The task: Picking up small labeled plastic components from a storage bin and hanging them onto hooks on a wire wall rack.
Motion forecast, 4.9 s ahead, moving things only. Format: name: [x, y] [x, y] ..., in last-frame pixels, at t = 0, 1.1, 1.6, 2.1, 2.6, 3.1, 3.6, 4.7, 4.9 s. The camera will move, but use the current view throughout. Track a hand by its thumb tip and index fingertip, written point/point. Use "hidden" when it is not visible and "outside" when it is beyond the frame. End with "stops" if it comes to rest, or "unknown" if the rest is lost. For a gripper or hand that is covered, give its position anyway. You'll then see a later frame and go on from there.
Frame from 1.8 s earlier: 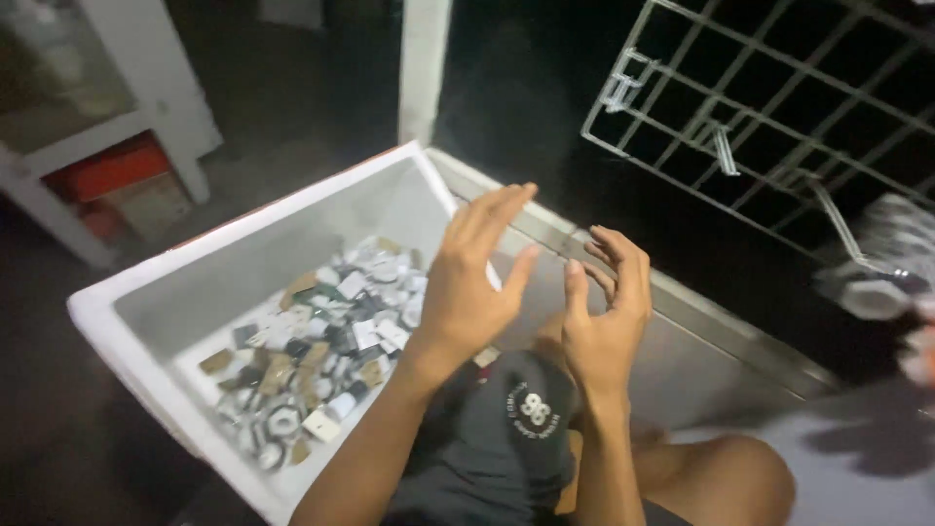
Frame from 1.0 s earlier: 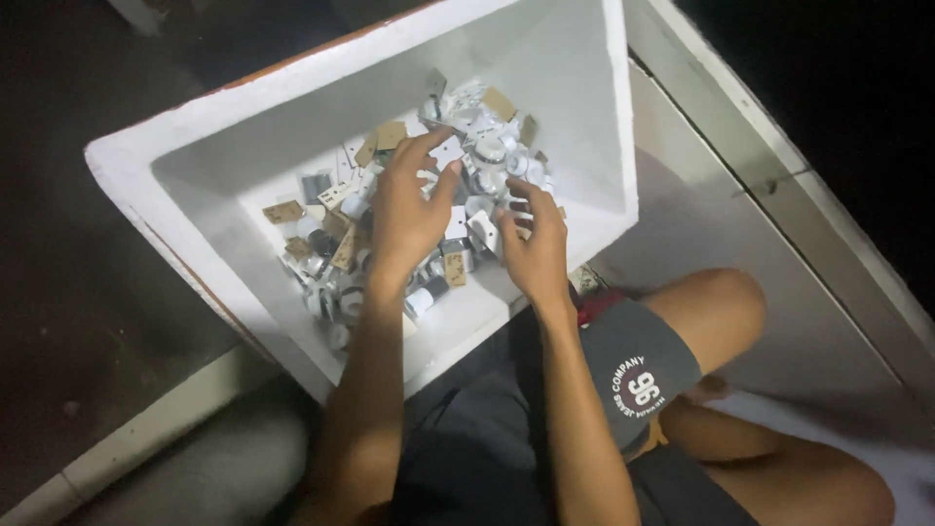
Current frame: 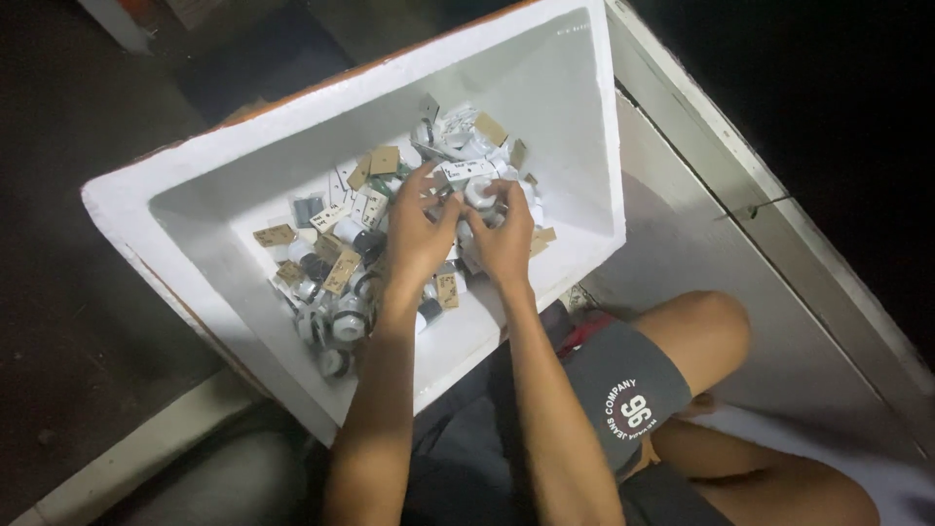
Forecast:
bagged white plastic tank nut with white label: [479, 188] [497, 242] [500, 245] [498, 242] [503, 252] [504, 251] [507, 252] [515, 243] [512, 240]
left hand: [459, 194]/[432, 165] [499, 217]/[493, 215] [492, 212]/[490, 225] [480, 197]/[484, 227] [499, 218]/[498, 221] [494, 208]/[501, 216] [501, 222]/[502, 226] [505, 224]/[500, 221] [507, 224]/[499, 219]
right hand: [464, 210]/[488, 194] [515, 222]/[508, 232] [529, 219]/[516, 231] [535, 218]/[522, 227] [515, 226]/[513, 230] [534, 224]/[526, 229] [545, 221]/[533, 227] [524, 231]/[521, 240] [516, 234]/[517, 233]

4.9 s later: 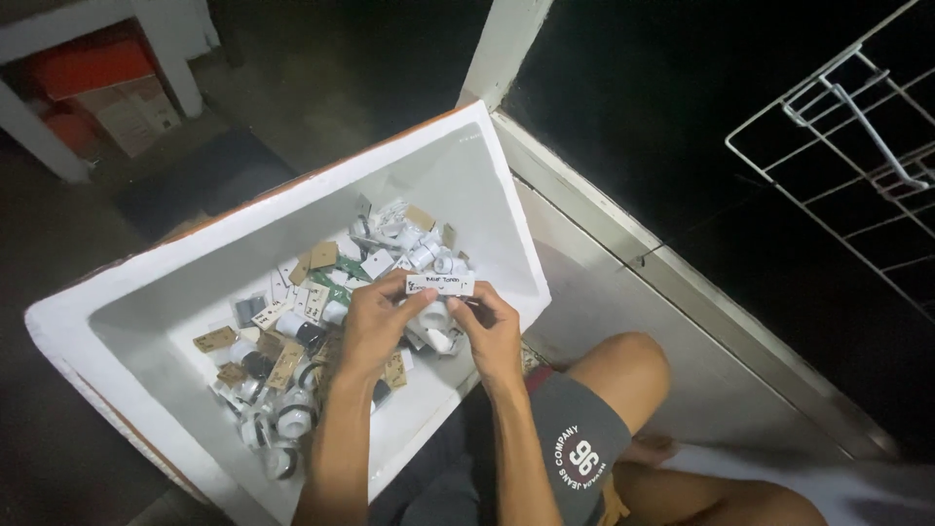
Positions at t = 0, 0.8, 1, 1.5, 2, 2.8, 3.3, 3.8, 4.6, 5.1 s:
bagged white plastic tank nut with white label: [437, 307] [516, 318] [617, 355] [854, 498] outside outside outside outside outside outside
left hand: [438, 294]/[432, 290] [518, 308]/[511, 323] [627, 347]/[614, 352] [884, 497]/[878, 496] outside outside outside outside [934, 468]/outside [541, 337]/[540, 277]
right hand: [448, 301]/[449, 300] [544, 311]/[544, 324] [656, 356]/[651, 371] [914, 520]/outside outside outside outside outside [876, 433]/outside [602, 344]/[651, 302]

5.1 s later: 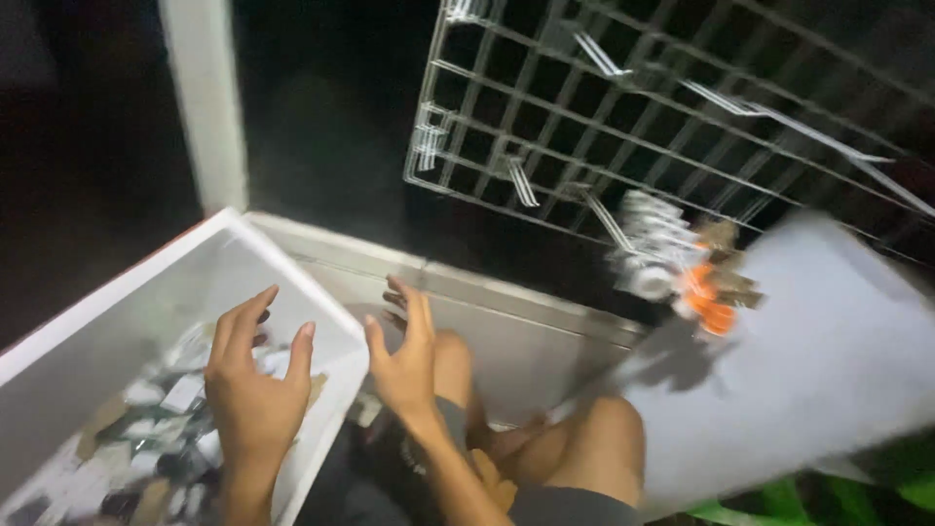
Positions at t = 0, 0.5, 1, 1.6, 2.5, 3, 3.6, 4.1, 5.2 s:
bagged black and white connector with cream label: hidden hidden hidden hidden [175, 404] [195, 373] [241, 381] [360, 341] [641, 297]
left hand: [305, 337]/[278, 291] [203, 379]/[192, 351] [186, 392]/[179, 362] [155, 413]/[154, 383] [124, 409]/[102, 400] [153, 378]/[150, 374] [222, 380]/[210, 386] [368, 335]/[361, 336] [640, 270]/[642, 273]
right hand: [369, 325]/[389, 279] [272, 366]/[283, 331] [257, 391]/[263, 358] [269, 388]/[271, 355] [200, 428]/[218, 406] [221, 407]/[228, 377] [266, 369]/[269, 362] [374, 335]/[377, 325] [660, 271]/[667, 268]

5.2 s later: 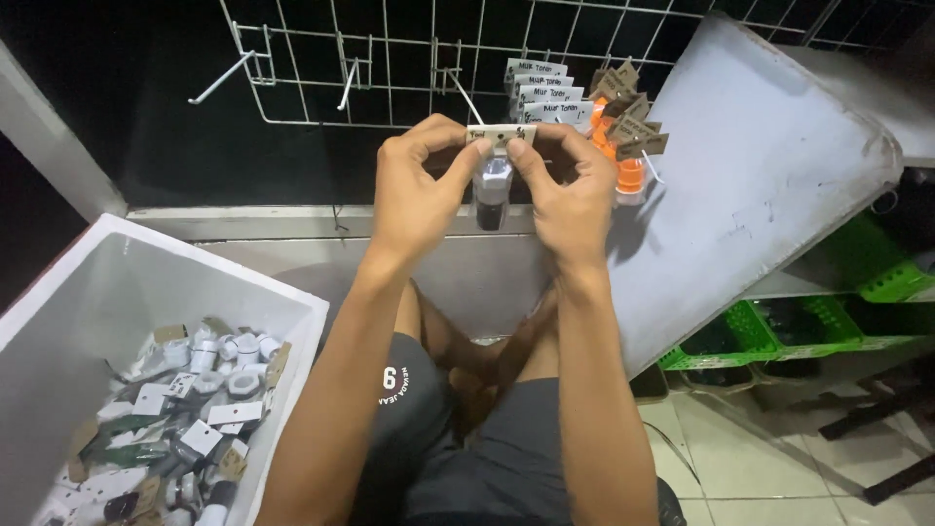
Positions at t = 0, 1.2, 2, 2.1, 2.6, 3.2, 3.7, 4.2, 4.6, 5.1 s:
bagged black and white connector with cream label: [495, 175] [459, 93] [438, 121] stops
bagged white plastic tank nut with white label: [115, 433] [115, 433] [115, 433] [115, 433] [115, 433] [115, 433] [160, 418] [132, 403] [155, 408] [111, 408]
left hand: [486, 147]/[490, 149] [451, 143]/[442, 89] [417, 211]/[400, 144] [375, 231]/[350, 164] [160, 336]/[84, 293] [87, 441]/[62, 428] [160, 421]/[153, 414] [154, 402]/[159, 397] [163, 394]/[146, 382] [128, 396]/[116, 393]
right hand: [510, 142]/[517, 136] [465, 129]/[461, 78] [452, 207]/[457, 160] [414, 225]/[415, 177] [217, 309]/[197, 263] [175, 417]/[151, 391] [208, 421]/[204, 382] [184, 373]/[200, 366] [212, 376]/[209, 388] [190, 387]/[182, 377]

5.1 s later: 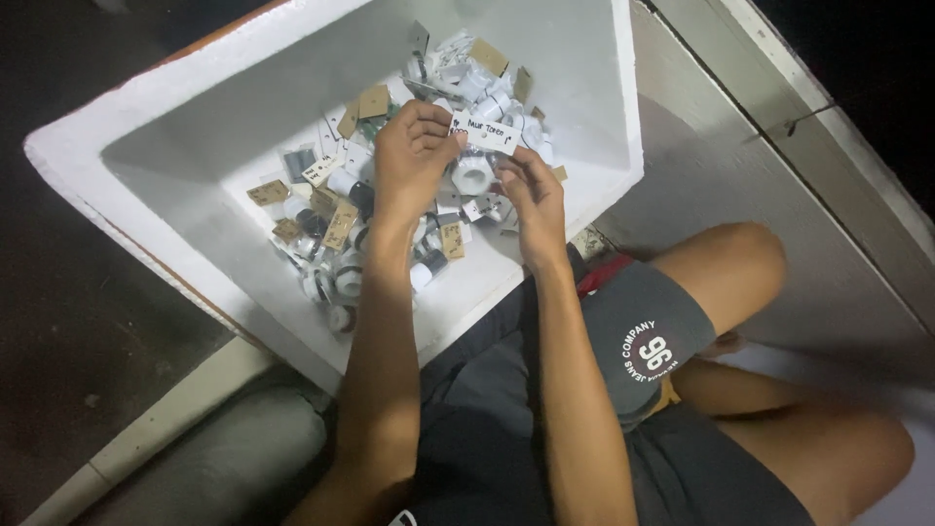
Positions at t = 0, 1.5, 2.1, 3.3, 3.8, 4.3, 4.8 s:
bagged white plastic tank nut with white label: [476, 158] [750, 295] outside outside outside outside outside
left hand: [460, 134]/[451, 120] [740, 240]/[732, 244] outside outside outside outside outside
right hand: [503, 172]/[497, 151] [804, 267]/[771, 281] outside outside outside outside outside

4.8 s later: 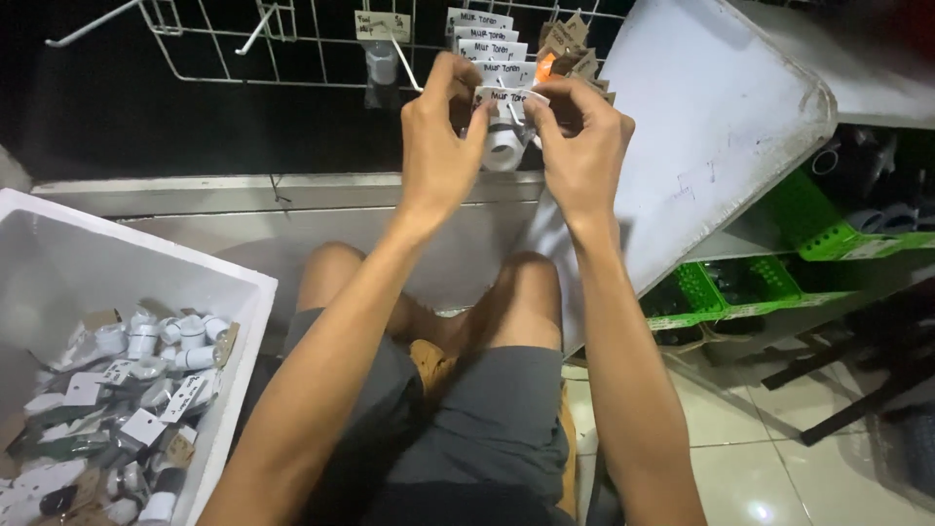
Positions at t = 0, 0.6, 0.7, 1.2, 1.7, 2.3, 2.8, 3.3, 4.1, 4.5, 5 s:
bagged white plastic tank nut with white label: [505, 130] [503, 117] [499, 121] [507, 113] [509, 116] [512, 109] [499, 118] hidden hidden hidden hidden
smaller bagged white tank nut with 3/4 label: hidden hidden hidden hidden hidden hidden hidden hidden [62, 373] [120, 369] [22, 382]
left hand: [486, 109]/[475, 78] [508, 139]/[500, 86] [508, 142]/[504, 88] [509, 143]/[507, 80] [504, 146]/[507, 85] [493, 157]/[499, 87] [395, 221]/[369, 171] [134, 324]/[61, 294] outside [13, 400]/[14, 401] outside
right hand: [531, 103]/[532, 93] [526, 126]/[544, 73] [524, 134]/[539, 84] [523, 135]/[544, 83] [519, 141]/[541, 88] [512, 146]/[543, 94] [426, 202]/[436, 163] [174, 311]/[156, 265] [89, 371]/[57, 353] [141, 377]/[117, 354] [42, 413]/[25, 367]

